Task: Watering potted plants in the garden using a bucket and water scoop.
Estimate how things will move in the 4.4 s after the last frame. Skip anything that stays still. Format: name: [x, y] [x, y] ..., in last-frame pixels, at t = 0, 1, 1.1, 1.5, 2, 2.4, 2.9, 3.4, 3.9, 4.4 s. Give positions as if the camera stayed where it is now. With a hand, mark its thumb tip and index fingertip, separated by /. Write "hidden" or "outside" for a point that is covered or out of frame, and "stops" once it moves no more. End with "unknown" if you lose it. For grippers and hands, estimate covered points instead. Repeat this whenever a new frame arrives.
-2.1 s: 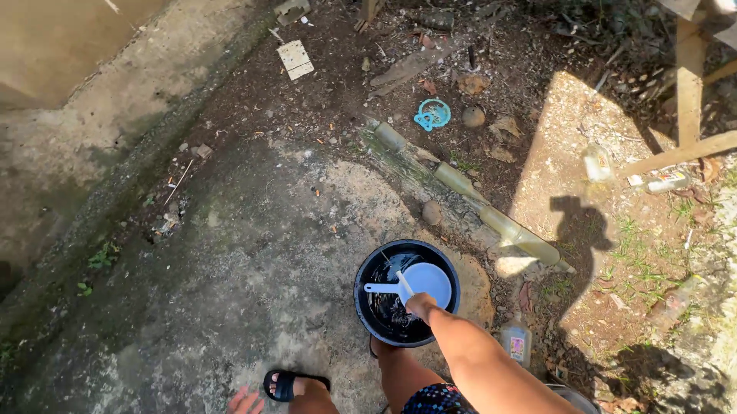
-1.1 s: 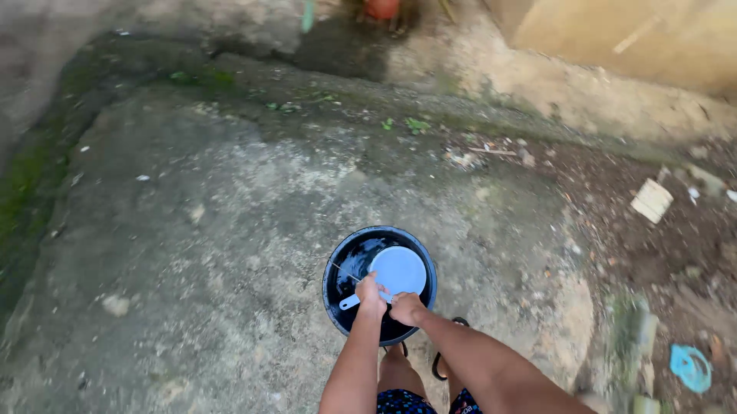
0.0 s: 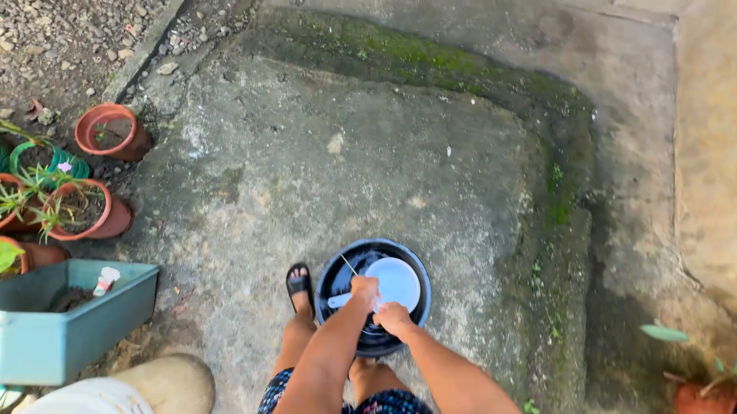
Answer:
black plastic bucket: [373, 297] [291, 133] [274, 111] [231, 50] outside outside outside outside outside outside
pale blue water scoop: [389, 285] [305, 126] [289, 107] [247, 40] outside outside outside outside outside outside
left hand: [373, 283]/[376, 284] [301, 124]/[300, 127] [286, 105]/[284, 110] [235, 42]/[235, 42] outside outside outside outside outside outside
right hand: [375, 322]/[380, 319] [292, 148]/[299, 151] [276, 125]/[281, 127] [236, 52]/[242, 55] outside outside outside outside outside outside

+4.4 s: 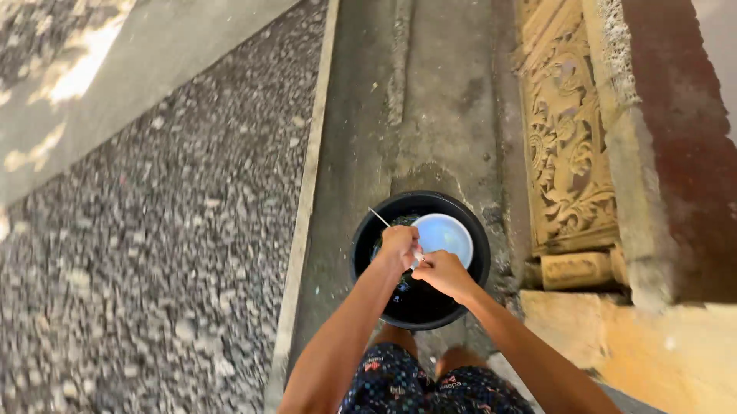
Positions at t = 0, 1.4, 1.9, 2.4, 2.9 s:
black plastic bucket: [419, 260] [449, 85] [451, 79] [451, 83] [450, 87]
pale blue water scoop: [440, 243] [453, 74] [458, 71] [455, 74] [453, 76]
left hand: [418, 230]/[412, 230] [443, 98]/[440, 98] [447, 98]/[451, 99] [350, 88]/[357, 92] [292, 23]/[293, 33]
right hand: [416, 270]/[427, 274] [458, 87]/[460, 87] [463, 93]/[465, 88] [449, 90]/[470, 100] [461, 88]/[457, 93]

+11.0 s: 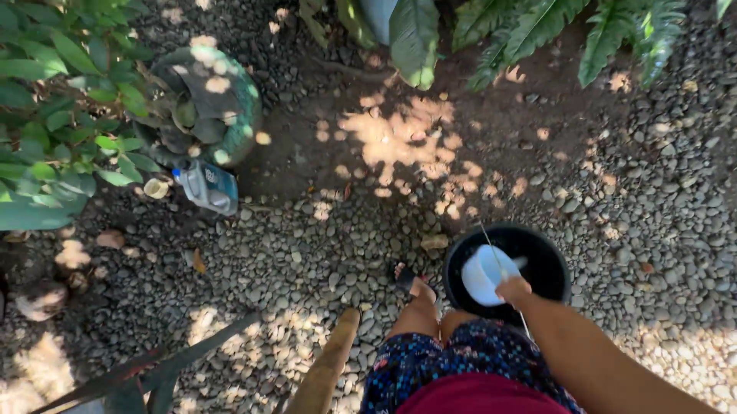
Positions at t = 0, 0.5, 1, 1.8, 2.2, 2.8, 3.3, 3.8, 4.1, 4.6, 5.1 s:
black plastic bucket: [507, 276] [419, 146] [359, 114] [262, 10] outside outside outside outside outside outside outside
pale blue water scoop: [491, 275] [400, 162] [360, 122] [256, 22] outside outside outside outside outside outside outside
right hand: [497, 293]/[502, 292] [426, 163]/[429, 159] [361, 117]/[366, 120] [261, 7]/[264, 6] outside outside outside outside outside outside outside

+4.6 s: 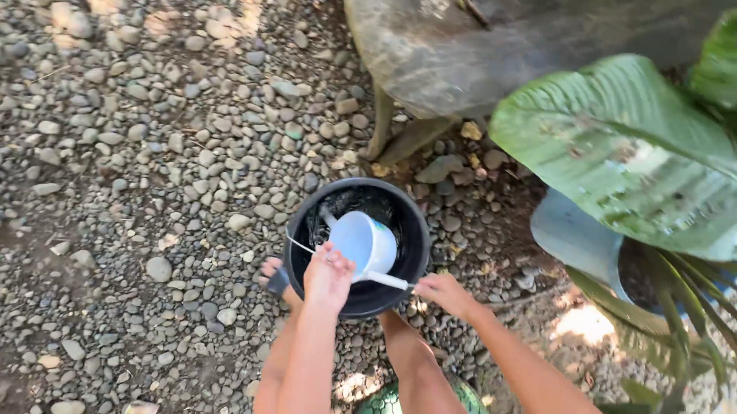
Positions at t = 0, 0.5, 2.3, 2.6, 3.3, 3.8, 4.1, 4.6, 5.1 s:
left hand: [320, 248]/[330, 248] [302, 253]/[299, 257] unknown
right hand: [416, 289]/[424, 296] [399, 294]/[411, 305] unknown

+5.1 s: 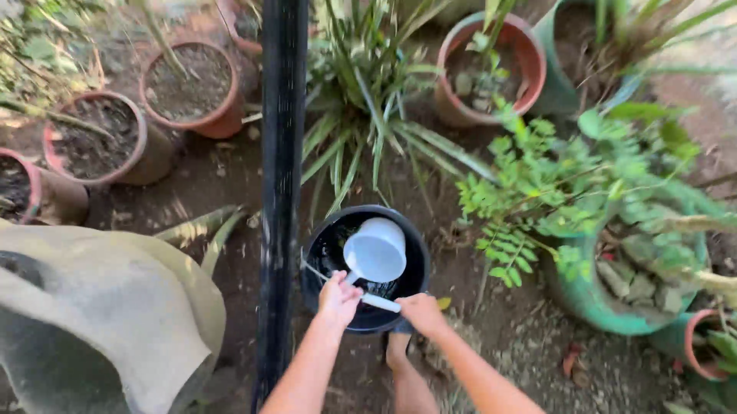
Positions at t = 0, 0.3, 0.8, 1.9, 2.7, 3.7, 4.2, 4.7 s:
pale blue water scoop: [374, 251] [365, 244] [377, 251] [380, 252] [360, 300] outside hidden hidden
left hand: [336, 271]/[341, 273] [326, 303]/[334, 308] [315, 319]/[309, 322] [314, 353]/[315, 347] [293, 369]/[298, 357] outside outside outside
right hand: [393, 295]/[401, 304] [386, 331]/[391, 338] [351, 297]/[366, 291] [365, 288]/[377, 286] [366, 350]/[362, 358] outside unknown

